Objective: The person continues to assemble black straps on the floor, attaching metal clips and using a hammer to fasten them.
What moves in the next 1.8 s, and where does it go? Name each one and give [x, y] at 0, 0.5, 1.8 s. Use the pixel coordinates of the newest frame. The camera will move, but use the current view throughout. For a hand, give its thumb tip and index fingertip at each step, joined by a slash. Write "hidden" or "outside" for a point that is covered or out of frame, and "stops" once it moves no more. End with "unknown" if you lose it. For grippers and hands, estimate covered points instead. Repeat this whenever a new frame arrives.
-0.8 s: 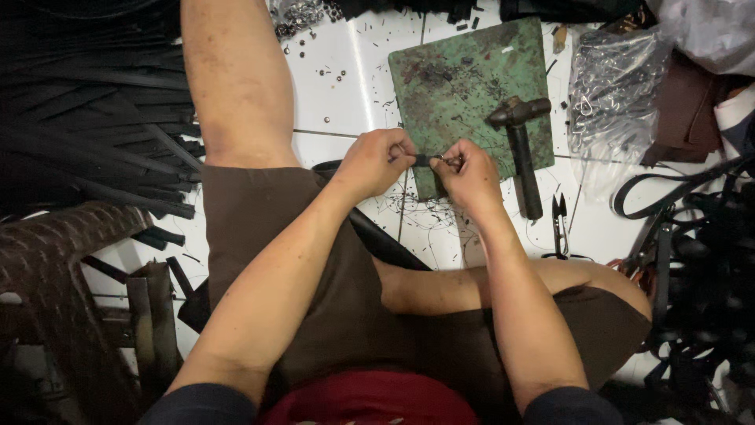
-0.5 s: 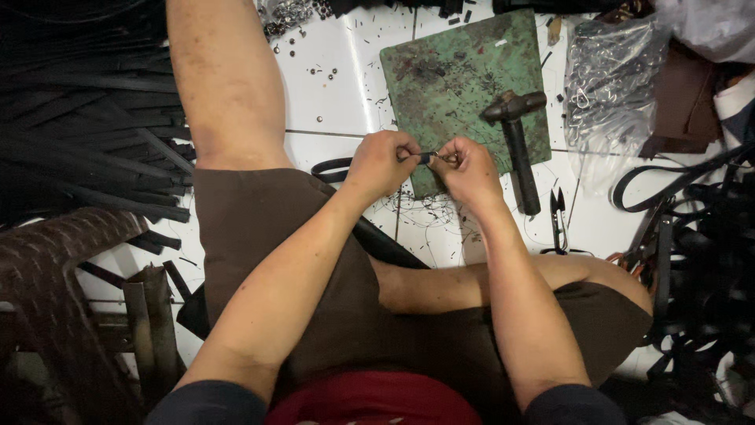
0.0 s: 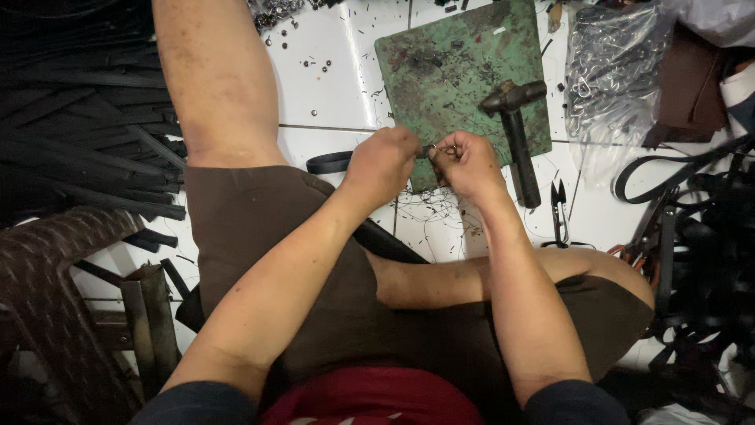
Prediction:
right hand: [433, 156]/[434, 152] [433, 156]/[435, 152] [483, 165]/[489, 156]

